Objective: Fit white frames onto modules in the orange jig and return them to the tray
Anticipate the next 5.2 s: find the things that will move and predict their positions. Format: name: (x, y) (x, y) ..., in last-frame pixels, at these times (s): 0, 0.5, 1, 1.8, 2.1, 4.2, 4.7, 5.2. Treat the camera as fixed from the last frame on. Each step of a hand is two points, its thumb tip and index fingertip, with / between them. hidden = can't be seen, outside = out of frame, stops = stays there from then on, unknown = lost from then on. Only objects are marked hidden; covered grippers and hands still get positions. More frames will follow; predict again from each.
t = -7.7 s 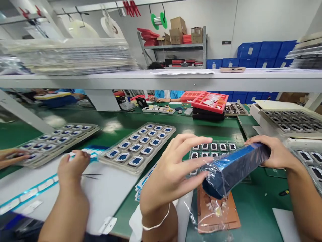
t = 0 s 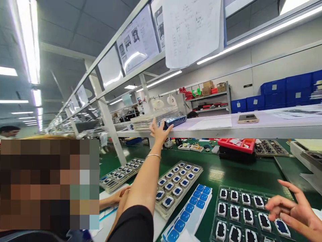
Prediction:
left hand: (175, 125)/(167, 121) (161, 134)/(155, 128) (193, 161)/(194, 148) (216, 201)/(202, 188) (212, 200)/(206, 196) (213, 200)/(212, 190) (206, 202)/(202, 197) (211, 205)/(205, 198)
right hand: (284, 204)/(278, 182) (275, 210)/(271, 188) (261, 223)/(259, 193) (273, 224)/(279, 226) (289, 233)/(296, 235) outside outside outside

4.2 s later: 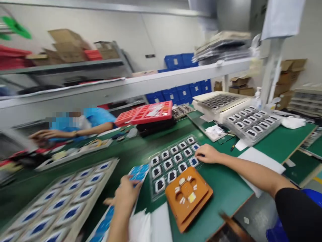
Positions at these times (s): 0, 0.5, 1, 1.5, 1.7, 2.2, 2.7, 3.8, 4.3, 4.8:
white plastic frame: (172, 175) (172, 175) (172, 175) (172, 175) (172, 175) (172, 175) (172, 175) (182, 167) (191, 159) (192, 156)
left hand: (140, 181)/(135, 174) (132, 192)/(124, 193) (140, 188)/(131, 189) (136, 189)/(128, 189) (136, 188)/(128, 188) (138, 182)/(140, 177) (193, 202)/(193, 197) (193, 206)/(191, 192) (191, 214)/(191, 191) (190, 216)/(192, 196)
right hand: (196, 158)/(196, 160) (197, 159)/(197, 161) (198, 158)/(198, 161) (198, 159)/(197, 161) (200, 150)/(201, 151) (202, 145)/(205, 149) (193, 169)/(184, 171) (190, 169)/(188, 166) (197, 157)/(196, 149) (196, 157)/(194, 150)

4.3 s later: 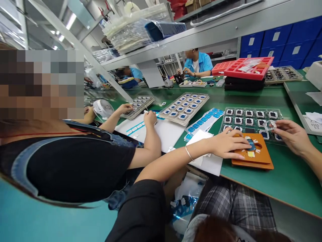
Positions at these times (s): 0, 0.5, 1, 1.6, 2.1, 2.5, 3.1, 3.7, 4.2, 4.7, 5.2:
white cloth: (200, 143) (200, 143) (200, 143) (200, 143) (197, 152) (194, 147) stops
white plastic frame: (271, 126) (271, 125) (269, 125) (278, 123) (269, 131) (258, 143) (267, 134) (259, 137) (256, 136) (255, 136) (259, 136)
left hand: (243, 159)/(250, 148) (242, 159)/(249, 151) (243, 159)/(249, 151) (214, 143)/(218, 132) (191, 159)/(190, 160) (225, 125)/(224, 126) (236, 165)/(248, 138) (239, 160)/(250, 136) (240, 141)/(245, 140) (247, 139)/(244, 134) (246, 145)/(250, 140)
right hand: (275, 130)/(276, 123) (276, 129)/(274, 123) (274, 129)/(272, 123) (283, 126)/(280, 120) (275, 133)/(272, 127) (264, 148)/(257, 141) (265, 140)/(261, 129) (262, 131)/(256, 133) (259, 143)/(256, 133) (253, 139)/(261, 138) (264, 139)/(270, 141)

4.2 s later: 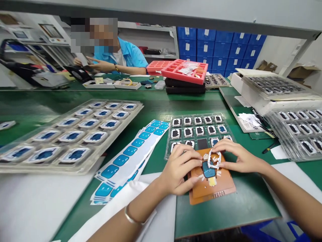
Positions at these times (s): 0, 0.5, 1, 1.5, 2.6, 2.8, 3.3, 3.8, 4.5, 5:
white plastic frame: (214, 159) (213, 158) (217, 157) (217, 162) (216, 160) (211, 169) (210, 169) (211, 169) (206, 145) (204, 145)
blue adhesive film piece: (209, 170) (209, 170) (209, 170) (209, 170) (209, 170) (209, 170) (210, 169) (211, 168) (206, 145) (204, 145)
left hand: (197, 179)/(203, 168) (205, 165)/(200, 158) (205, 178)/(209, 167) (210, 182)/(206, 153) (210, 174)/(206, 160) (211, 180)/(206, 163) (211, 182)/(207, 160) (213, 181)/(209, 159) (157, 142)/(144, 134) (156, 141)/(144, 133)
right hand: (219, 167)/(213, 155) (211, 163)/(218, 157) (222, 158)/(227, 158) (221, 166)/(221, 157) (219, 166)/(218, 160) (216, 175)/(215, 166) (214, 177)/(212, 167) (214, 178)/(215, 168) (211, 143)/(209, 146) (217, 142)/(209, 143)

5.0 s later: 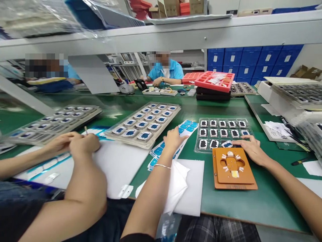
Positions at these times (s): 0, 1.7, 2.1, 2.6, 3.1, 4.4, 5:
blue adhesive film piece: hidden hidden hidden hidden (185, 134) (231, 163) (233, 164)
left hand: (187, 136)/(179, 128) (195, 136)/(191, 133) (191, 132)/(186, 130) (190, 135)/(185, 133) (189, 137)/(183, 135) (225, 173)/(235, 166) (226, 176)/(230, 169)
right hand: (239, 143)/(231, 144) (242, 150)/(231, 145) (241, 145)/(230, 145) (240, 146)/(230, 148) (251, 138)/(243, 143) (250, 140)/(244, 149) (241, 138)/(237, 133)

